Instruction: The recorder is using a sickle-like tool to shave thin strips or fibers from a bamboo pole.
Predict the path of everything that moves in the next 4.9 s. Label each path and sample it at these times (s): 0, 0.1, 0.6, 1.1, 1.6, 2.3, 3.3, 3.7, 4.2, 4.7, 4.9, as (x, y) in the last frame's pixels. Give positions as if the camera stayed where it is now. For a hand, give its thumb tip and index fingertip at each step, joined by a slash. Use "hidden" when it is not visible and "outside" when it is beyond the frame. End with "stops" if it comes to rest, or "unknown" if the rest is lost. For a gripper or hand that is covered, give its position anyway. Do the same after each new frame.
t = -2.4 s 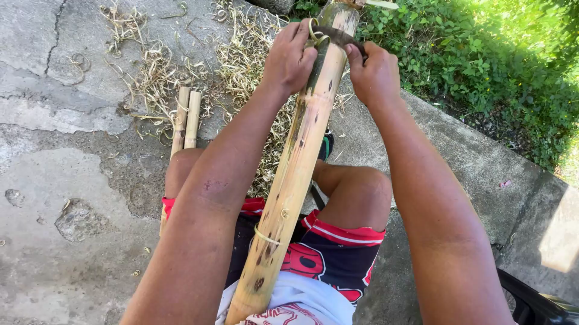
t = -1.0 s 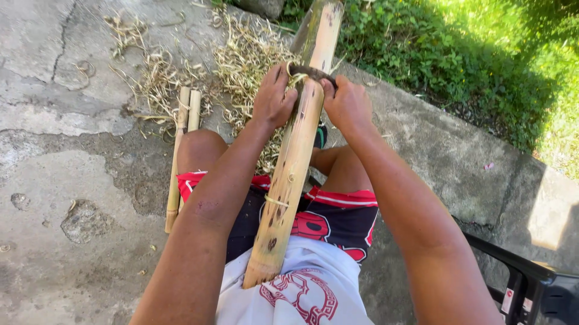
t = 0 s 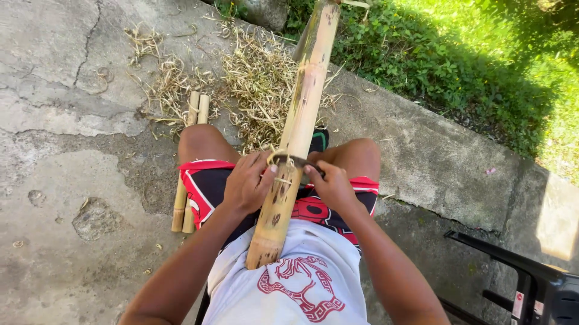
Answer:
curved sickle with dark handle: (301, 162) (306, 156) (380, 159) (370, 146) (373, 146) (370, 141) (341, 70) (333, 21) outside outside outside
thick bamboo pole: (297, 135) (297, 135) (287, 133) (287, 129) (278, 128) (288, 130) (296, 119) (292, 104) stops
left hand: (271, 169)/(267, 149) (273, 163)/(264, 140) (303, 94)/(295, 93) (307, 78)/(294, 72) (278, 112)/(280, 124) (309, 138)/(295, 129) (312, 108)/(289, 79) outside outside outside outside
right hand: (307, 168)/(313, 172) (315, 172)/(319, 184) (382, 172)/(368, 181) (374, 161)/(360, 171) (376, 163)/(361, 171) (374, 153)/(359, 164) (351, 85)/(342, 99) (335, 24)/(332, 43) outside/(338, 13) outside/(341, 10) outside/(338, 15)

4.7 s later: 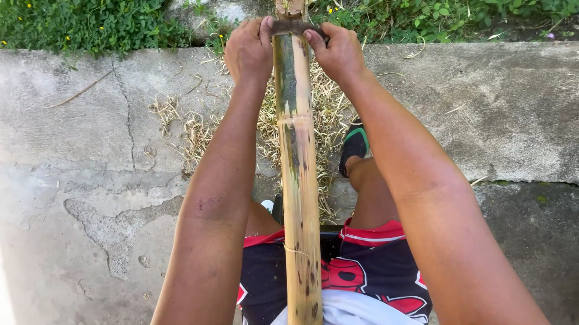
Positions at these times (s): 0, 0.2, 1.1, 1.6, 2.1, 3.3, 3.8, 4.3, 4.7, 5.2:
curved sickle with dark handle: (305, 28) (307, 35) (314, 90) (309, 103) (310, 107) (313, 232) (314, 89) (307, 33) (308, 48) (316, 74)
left hand: (270, 17)/(265, 25) (271, 25)/(268, 30) (281, 82)/(276, 85) (278, 96)/(275, 99) (279, 102)/(276, 101) (280, 239)/(279, 236) (281, 84)/(280, 86) (274, 21)/(270, 25) (278, 36)/(272, 43) (284, 65)/(278, 76)
right hand: (305, 32)/(320, 43) (308, 39)/(319, 52) (313, 94)/(325, 102) (313, 107)/(320, 115) (312, 114)/(323, 118) (317, 239)/(329, 235) (317, 95)/(330, 104) (308, 37)/(319, 51) (309, 52)/(321, 66) (321, 77)/(327, 89)

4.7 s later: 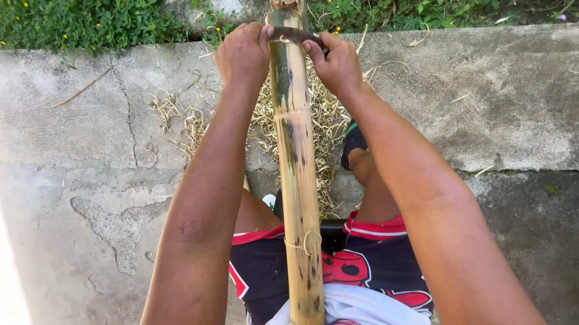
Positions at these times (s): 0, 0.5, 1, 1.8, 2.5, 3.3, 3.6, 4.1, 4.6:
curved sickle with dark handle: (303, 37) (312, 65) (319, 105) (316, 100) (306, 14) (316, 80) (317, 92) (319, 123) (325, 185)
left hand: (270, 25)/(265, 33) (278, 57)/(272, 68) (285, 99)/(278, 111) (279, 100)/(278, 101) (271, 9)/(271, 11) (282, 76)/(283, 76) (285, 89)/(286, 86) (288, 122)/(288, 115) (293, 187)/(293, 176)
right hand: (305, 41)/(318, 56) (317, 69)/(324, 81) (322, 108)/(332, 116) (319, 104)/(332, 110) (310, 18)/(323, 28) (318, 84)/(337, 92) (319, 98)/(337, 103) (321, 131)/(340, 133) (330, 188)/(350, 191)

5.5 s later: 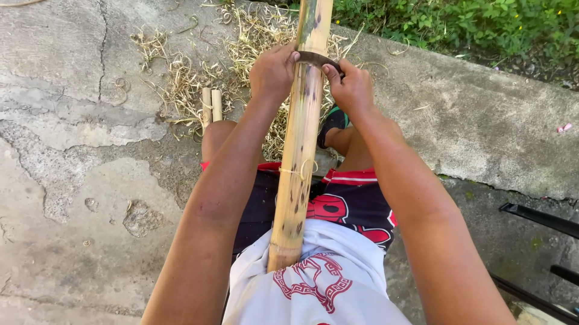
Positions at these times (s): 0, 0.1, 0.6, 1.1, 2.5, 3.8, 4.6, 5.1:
curved sickle with dark handle: (323, 60) (322, 69) (311, 162) (320, 65) outside (322, 67) (321, 133) (328, 18)
left hand: (296, 50)/(296, 41) (294, 62)/(295, 53) (284, 163)/(282, 157) (290, 60)/(290, 60) outside (292, 63)/(294, 56) (288, 132)/(286, 125) (296, 15)/(294, 17)
right hand: (323, 66)/(336, 75) (323, 74)/(336, 83) (316, 165)/(325, 170) (323, 70)/(334, 84) outside/(341, 5) (323, 71)/(337, 78) (322, 138)/(336, 140) (330, 22)/(340, 39)

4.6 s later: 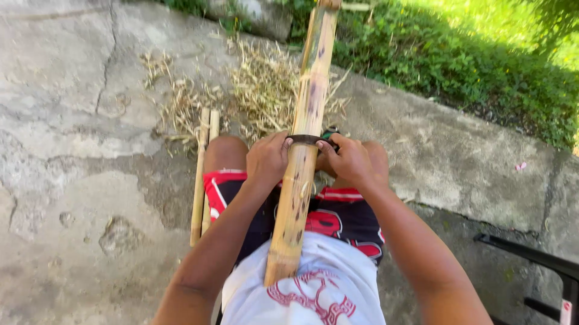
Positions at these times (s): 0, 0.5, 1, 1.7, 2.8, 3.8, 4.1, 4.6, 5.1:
curved sickle with dark handle: (317, 140) (323, 51) (324, 16) (312, 127) (311, 126) (306, 11) (307, 20) (307, 49) (306, 64)
left hand: (289, 136)/(287, 132) (298, 46)/(296, 48) (302, 6)/(299, 6) (289, 119)/(284, 128) (283, 124)/(280, 133) (285, 6)/(283, 8) (285, 16)/(285, 15) (285, 45)/(287, 45) (284, 62)/(285, 60)
right hand: (317, 144)/(328, 148) (325, 55)/(332, 69) (325, 19)/(336, 38) (315, 125)/(323, 135) (312, 129)/(322, 136) (309, 14)/(321, 26) (308, 25)/(321, 37) (309, 52)/(321, 63) (307, 66)/(320, 75)

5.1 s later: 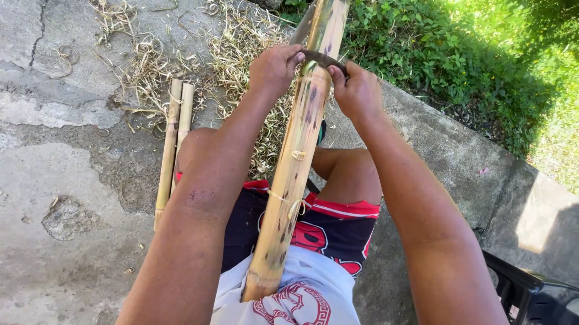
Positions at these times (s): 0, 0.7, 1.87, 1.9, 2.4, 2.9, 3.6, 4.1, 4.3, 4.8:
curved sickle with dark handle: (327, 61) (324, 91) (325, 63) (324, 64) (316, 99) (315, 145) (317, 222) (365, 188) (356, 151) (333, 135)
left hand: (302, 53)/(302, 49) (295, 85)/(296, 79) (296, 62)/(299, 61) (295, 62)/(300, 59) (288, 98)/(291, 91) (283, 142)/(285, 131) (267, 214)/(269, 201) (310, 141)/(303, 141) (296, 129)/(294, 116) (300, 123)/(299, 117)
right hand: (331, 67)/(342, 78) (327, 96)/(340, 104) (328, 70)/(343, 80) (328, 70)/(343, 80) (320, 103)/(337, 113) (318, 155)/(333, 160) (330, 235)/(326, 246) (376, 212)/(359, 224) (368, 172)/(357, 180) (336, 142)/(341, 147)

